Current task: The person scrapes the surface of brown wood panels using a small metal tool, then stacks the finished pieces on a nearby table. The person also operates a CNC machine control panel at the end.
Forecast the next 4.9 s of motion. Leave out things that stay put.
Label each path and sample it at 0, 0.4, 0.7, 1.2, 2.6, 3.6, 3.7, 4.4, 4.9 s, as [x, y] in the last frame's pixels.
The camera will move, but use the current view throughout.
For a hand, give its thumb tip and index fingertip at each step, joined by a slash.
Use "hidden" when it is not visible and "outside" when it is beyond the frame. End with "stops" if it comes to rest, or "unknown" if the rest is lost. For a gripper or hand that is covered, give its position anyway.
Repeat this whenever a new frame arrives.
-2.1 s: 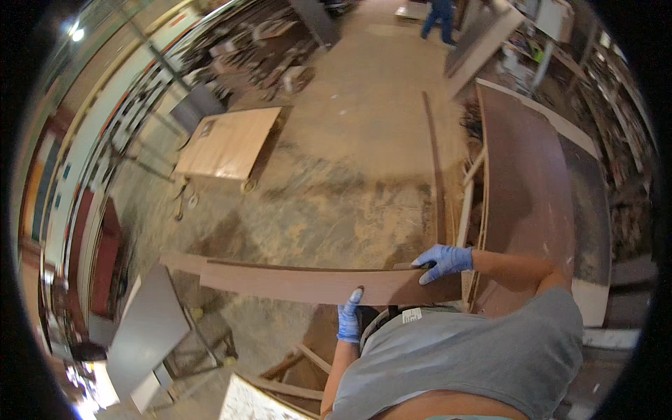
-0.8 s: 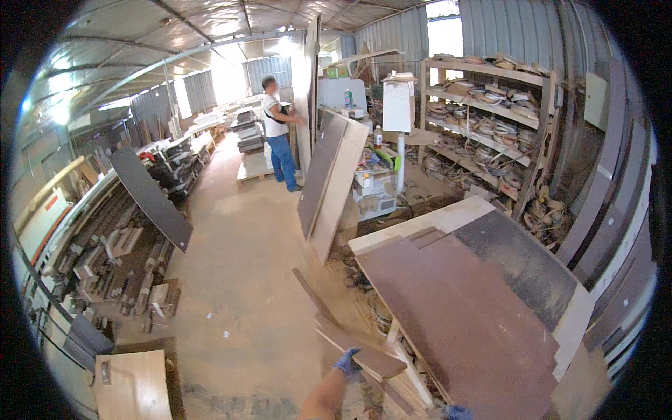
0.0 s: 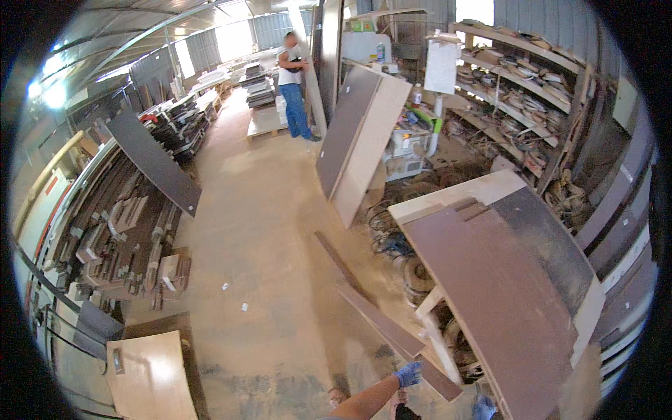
bunch of long brown wood strips: [397, 338] [382, 294] stops
small metal scraper: hidden hidden hidden [411, 300] outside hidden hidden hidden hidden
left hand: [416, 361]/[421, 364] [268, 381]/[264, 376] outside/[252, 419] [311, 354]/[307, 354] outside unknown
right hand: [474, 394]/[473, 394] [403, 389]/[402, 388] [397, 371]/[396, 372] [409, 297]/[409, 298] [243, 417]/[241, 418] unknown

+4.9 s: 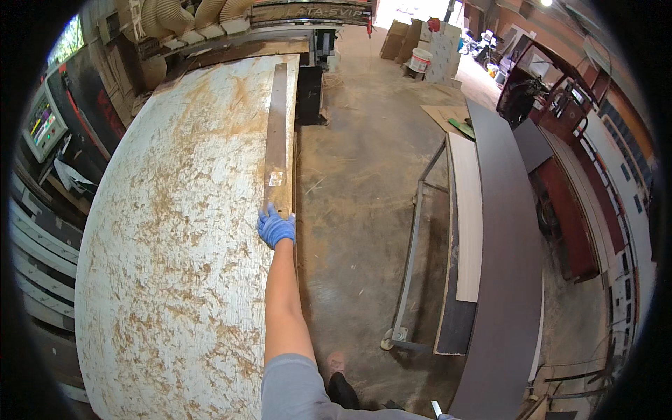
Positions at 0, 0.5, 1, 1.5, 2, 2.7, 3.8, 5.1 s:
long brown wood strip: [276, 136] [281, 143] [276, 134] [263, 162] [242, 315] outside outside [223, 350]
small metal scraper: [436, 408] [403, 356] [420, 323] [372, 238] [289, 295] [233, 395] [234, 387] [251, 245]
left hand: [294, 218]/[270, 206] [275, 247]/[253, 234] [301, 232]/[289, 209] [252, 273]/[258, 271] outside outside outside [256, 369]/[219, 361]
right hand: [437, 411]/[437, 413] [412, 361]/[411, 364] [427, 328]/[426, 329] [370, 231]/[369, 234] [300, 289]/[301, 291] [238, 388]/[244, 381] [225, 379]/[226, 373] [259, 241]/[267, 239]

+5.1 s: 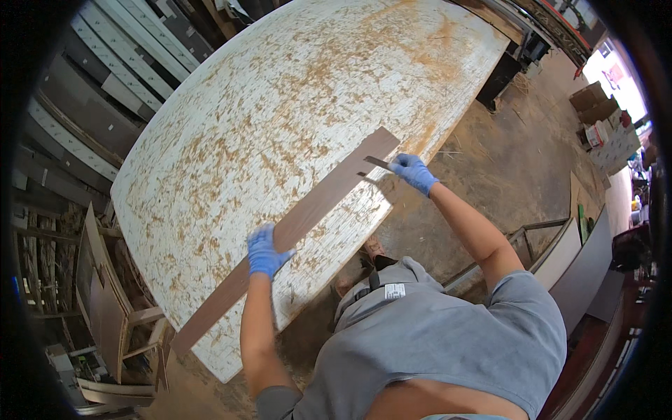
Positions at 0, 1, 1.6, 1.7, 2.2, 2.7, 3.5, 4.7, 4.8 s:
long brown wood strip: [292, 227] [312, 215] [266, 272] [262, 281] [234, 324] [205, 356] [192, 393] [152, 369] [151, 369]
small metal scraper: [378, 163] [397, 129] [384, 150] [376, 158] [344, 174] [257, 265] [188, 379] [156, 355] [153, 355]
left hand: [292, 254]/[270, 226] [300, 248]/[289, 225] [305, 261]/[290, 232] [300, 272]/[283, 243] [254, 326]/[230, 326] [217, 350]/[211, 360] [213, 368]/[216, 361] [165, 345]/[166, 343] [164, 346]/[164, 344]
right hand: [388, 167]/[394, 170] [393, 128]/[402, 128] [396, 149]/[399, 152] [388, 156]/[391, 158] [353, 172]/[355, 174] [264, 263]/[270, 263] [193, 381]/[195, 378] [155, 356]/[158, 351] [153, 358]/[154, 353]

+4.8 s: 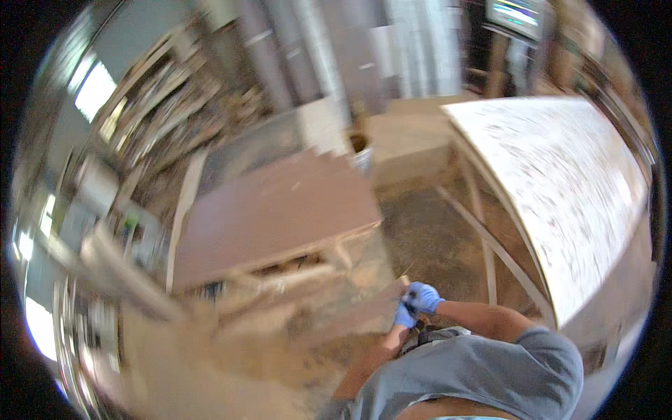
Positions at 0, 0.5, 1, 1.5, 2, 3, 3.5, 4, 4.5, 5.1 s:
long brown wood strip: [355, 314] [373, 318] [359, 326] [351, 325] [312, 310] [329, 279] hidden hidden hidden hidden
small metal scraper: [404, 295] [413, 310] [394, 315] [383, 315] [427, 260] [483, 167] [414, 123] [334, 150] [343, 133] hidden
white label sticker: [443, 354] [443, 354] [443, 354] [443, 354] [443, 354] [443, 354] [443, 354] [443, 354] [443, 354] [433, 67]
left hand: [404, 295]/[411, 291] [402, 314]/[406, 315] [400, 323]/[403, 323] [396, 322]/[401, 319] [343, 341]/[338, 338] [415, 237]/[412, 238] [421, 154]/[422, 158] [335, 166]/[330, 173] [380, 133]/[374, 135] [408, 94]/[407, 96]
right hand: [401, 299]/[406, 295] [410, 314]/[412, 310] [417, 321]/[421, 319] [414, 320]/[419, 319] [365, 314]/[369, 312] [481, 197]/[480, 202] [430, 155]/[430, 159] [434, 129]/[434, 133] [433, 90]/[433, 93] [430, 64]/[431, 69]

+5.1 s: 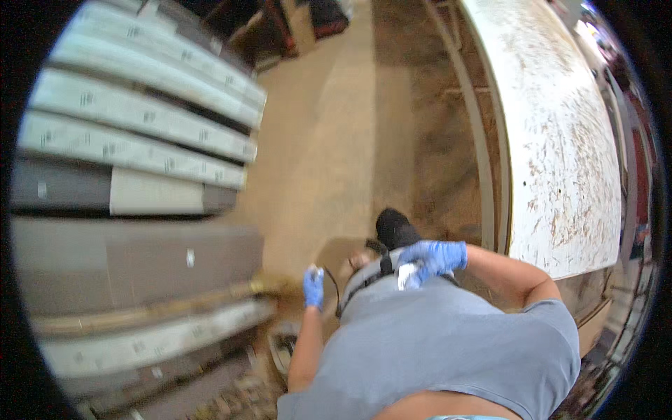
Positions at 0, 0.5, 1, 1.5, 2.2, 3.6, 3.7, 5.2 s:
white label sticker: [406, 275] [428, 102] outside outside outside outside outside outside
left hand: [321, 270]/[316, 268] [356, 135]/[350, 134] [342, 62]/[339, 64] outside outside outside stops
right hand: [409, 289]/[400, 278] [434, 96]/[433, 100] outside outside outside outside outside outside

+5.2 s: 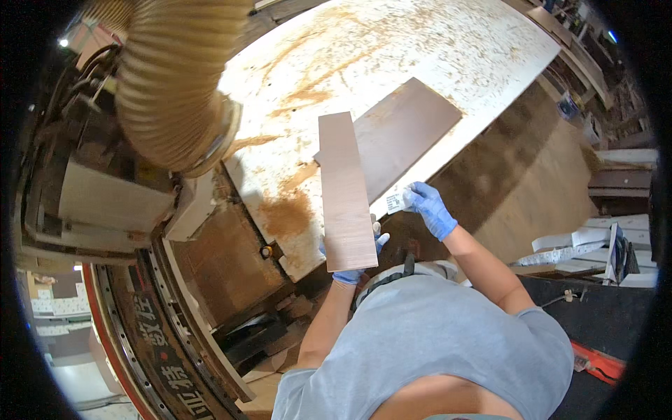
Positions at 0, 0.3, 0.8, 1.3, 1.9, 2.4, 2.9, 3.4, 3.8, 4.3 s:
white label sticker: [397, 202] [412, 175] [451, 151] hidden hidden hidden hidden hidden hidden hidden
short narrow brown panel: [346, 191] [410, 171] [448, 151] [449, 130] [456, 83] hidden hidden hidden hidden hidden
black computer mouse: [620, 254] [620, 254] [620, 254] [620, 254] [620, 254] [620, 254] [620, 254] [620, 259] [613, 269] [616, 269]
left hand: [322, 232]/[363, 210] [376, 212]/[419, 202] [406, 181]/[440, 179] [417, 166]/[439, 176] [451, 92]/[446, 95] [529, 121]/[526, 124] [545, 135]/[546, 133] [563, 186]/[563, 187] [576, 212]/[576, 217] [574, 216]/[573, 223]
right hand: [406, 194]/[403, 194] [415, 170]/[416, 165] [448, 224]/[434, 193] [437, 150]/[435, 133] [495, 161]/[494, 157] [575, 171]/[572, 175] [609, 183]/[608, 187] [621, 252]/[625, 263] [613, 260]/[618, 270] [616, 260]/[621, 270]

